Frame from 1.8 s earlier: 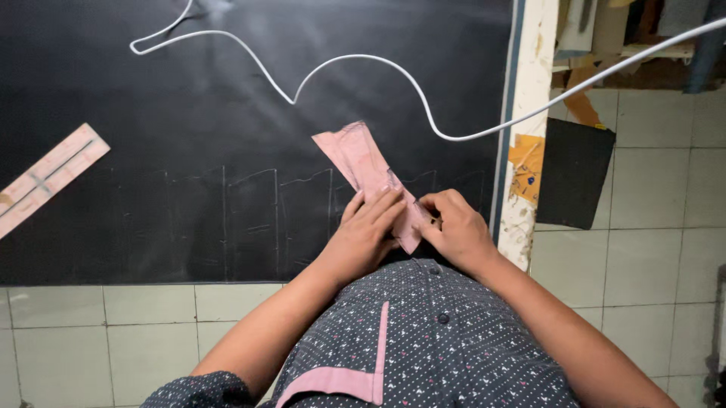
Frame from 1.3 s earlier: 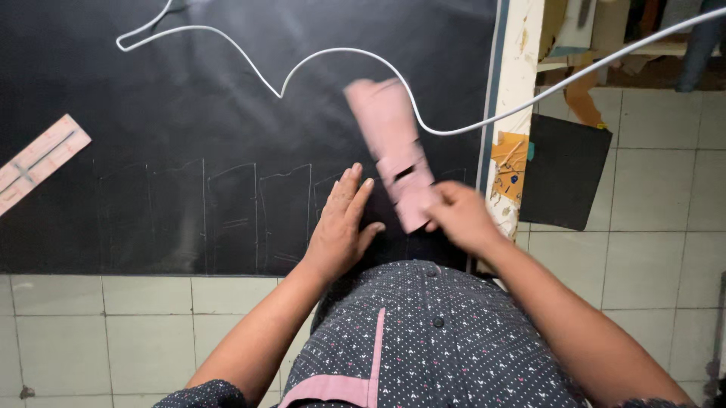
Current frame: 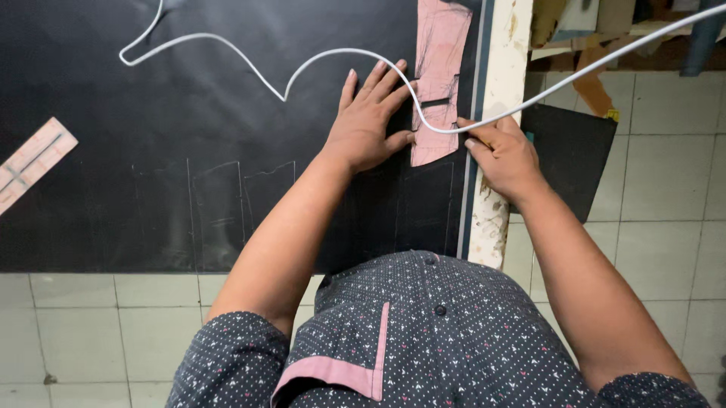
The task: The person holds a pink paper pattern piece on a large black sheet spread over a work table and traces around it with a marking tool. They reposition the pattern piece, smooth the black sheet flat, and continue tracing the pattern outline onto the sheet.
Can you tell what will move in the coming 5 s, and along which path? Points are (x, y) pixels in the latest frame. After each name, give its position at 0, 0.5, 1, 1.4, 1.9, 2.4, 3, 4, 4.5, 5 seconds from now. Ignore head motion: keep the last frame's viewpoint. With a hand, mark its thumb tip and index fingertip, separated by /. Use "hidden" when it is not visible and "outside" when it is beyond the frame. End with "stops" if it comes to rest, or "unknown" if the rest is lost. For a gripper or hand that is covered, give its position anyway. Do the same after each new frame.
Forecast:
pink notched paper pattern piece: (438, 79) (438, 82) (438, 82) (436, 83) (439, 83) (493, 85) (552, 54) (444, 91) stops
white cable: (397, 70) (397, 70) (397, 70) (397, 70) (397, 70) (397, 70) (442, 36) (277, 48) hidden hidden
left hand: (412, 140)/(414, 84) (409, 145)/(414, 87) (409, 144)/(413, 86) (408, 142)/(412, 85) (408, 146)/(411, 86) (399, 130)/(408, 89) (405, 128)/(408, 78) (390, 130)/(404, 94) (396, 131)/(407, 94) (414, 115)/(409, 70)
right hand: (470, 146)/(462, 123) (469, 149)/(459, 127) (470, 150)/(460, 128) (467, 154)/(460, 127) (446, 122)/(450, 107) (546, 60)/(537, 51) (574, 40)/(589, 35) outside (698, 48)/outside unknown

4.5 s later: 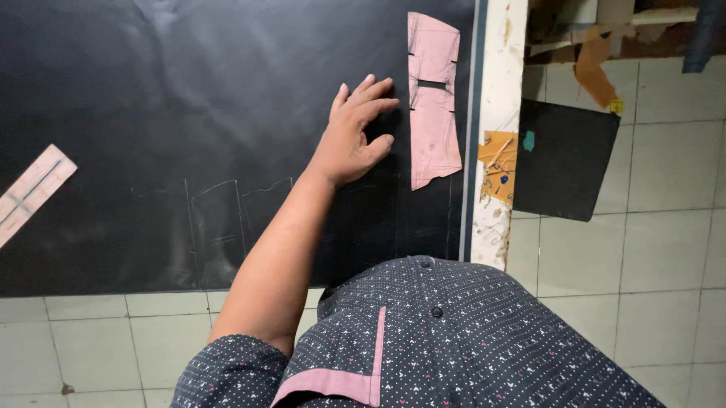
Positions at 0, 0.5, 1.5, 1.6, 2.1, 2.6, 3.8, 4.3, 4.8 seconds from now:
white cable: hidden hidden outside outside outside hidden (647, 74) stops
left hand: (385, 141)/(394, 104) (401, 125)/(394, 81) (373, 167)/(344, 128) (373, 168)/(344, 128) (373, 169)/(345, 129) (371, 170)/(343, 129) (405, 163)/(407, 117) stops

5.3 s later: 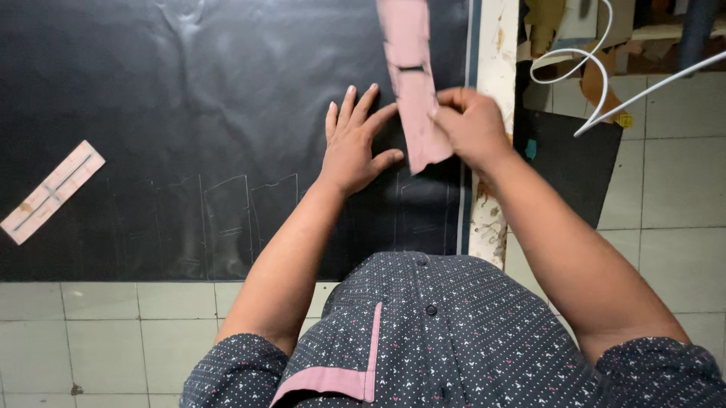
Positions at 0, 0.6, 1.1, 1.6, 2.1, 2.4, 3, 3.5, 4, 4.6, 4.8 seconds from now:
pink notched paper pattern piece: (414, 84) (428, 103) stops
left hand: (397, 157)/(393, 109) (407, 170)/(406, 121) (404, 158)/(405, 109) stops
right hand: (434, 109)/(433, 99) (463, 148)/(465, 134) (458, 148)/(450, 133) (459, 148)/(452, 135) (457, 151)/(449, 135) stops

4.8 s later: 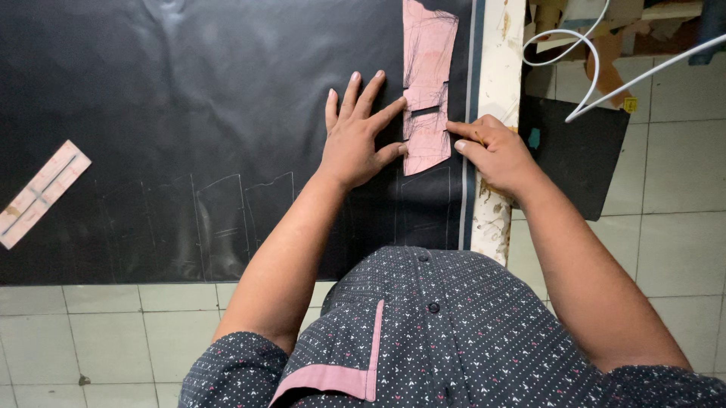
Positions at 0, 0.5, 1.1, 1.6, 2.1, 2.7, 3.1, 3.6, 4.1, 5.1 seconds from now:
thin gold marking tool: (475, 135) (474, 137) (473, 138) (473, 138) (473, 138) (473, 140) (465, 135) (406, 151) (404, 135) (422, 74)
left hand: (405, 152)/(404, 101) (402, 154)/(402, 103) (402, 153)/(401, 102) (402, 153)/(400, 102) (402, 154)/(400, 103) (403, 153)/(402, 102) (430, 162)/(431, 152) (450, 198)/(456, 176) (449, 197)/(453, 170) (421, 156)/(434, 143)
right hand: (461, 146)/(449, 127) (458, 150)/(447, 129) (459, 150)/(446, 128) (458, 150)/(446, 130) (459, 149)/(446, 129) (458, 152)/(447, 129) (457, 141)/(448, 122) (399, 158)/(404, 154) (398, 145)/(404, 141) (415, 76)/(417, 76)

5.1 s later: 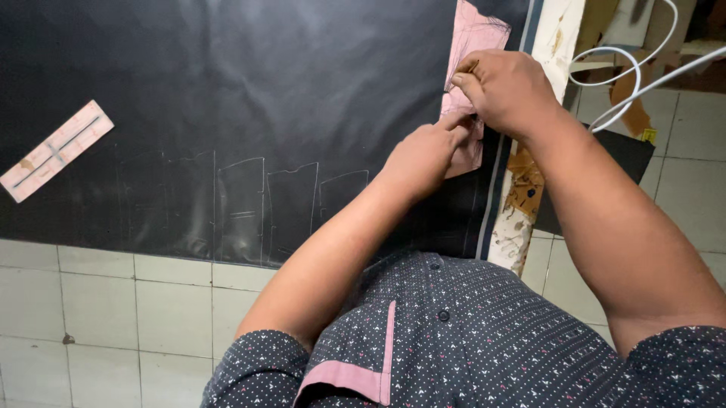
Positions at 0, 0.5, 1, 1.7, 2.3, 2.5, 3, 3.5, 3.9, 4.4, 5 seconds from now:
pink notched paper pattern piece: (463, 97) (464, 96) (474, 94) (476, 90) (476, 92) (475, 93) (474, 94) (475, 94) (477, 97) stops
thin gold marking tool: (463, 75) (471, 66) outside (540, 13) (516, 94) (520, 89) (506, 150) (506, 183) (462, 198) (492, 129) (491, 130)
left hand: (448, 158)/(463, 146) (444, 161)/(465, 143) (443, 168)/(467, 142) (448, 162)/(470, 137) (449, 159)/(468, 137) (453, 158)/(470, 132) (443, 166)/(456, 135) (443, 162)/(454, 138) (440, 158)/(455, 139) (440, 162)/(462, 98) (444, 162)/(463, 101)
right hand: (456, 76)/(457, 76) (459, 70)/(460, 70) outside/(476, 1) (534, 16)/(532, 22) (506, 91)/(507, 90) (509, 91)/(510, 88) (499, 150)/(497, 146) (498, 184)/(498, 179) (455, 204)/(455, 194) (482, 130)/(479, 128) (481, 128)/(477, 125)

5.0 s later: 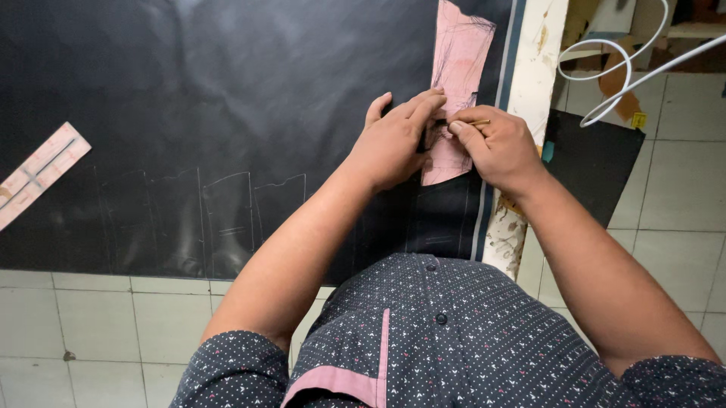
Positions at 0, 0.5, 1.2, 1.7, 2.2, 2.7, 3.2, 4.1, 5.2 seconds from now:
pink notched paper pattern piece: (457, 94) (455, 93) (438, 105) (411, 126) (394, 94) stops
thin gold marking tool: (470, 125) (466, 127) (482, 168) (455, 133) (426, 126) (435, 125) (433, 127) (432, 129) (429, 138)
left hand: (427, 159)/(440, 98) (425, 156)/(439, 99) (426, 144)/(400, 112) (381, 124)/(390, 103) (367, 158)/(370, 107) stops
right hand: (459, 123)/(456, 121) (455, 127)/(453, 120) (482, 145)/(465, 145) (444, 144)/(437, 144) (414, 127)/(415, 118) (424, 131)/(417, 116) (424, 135)/(416, 117) (426, 140)/(415, 116) (418, 158)/(414, 119)

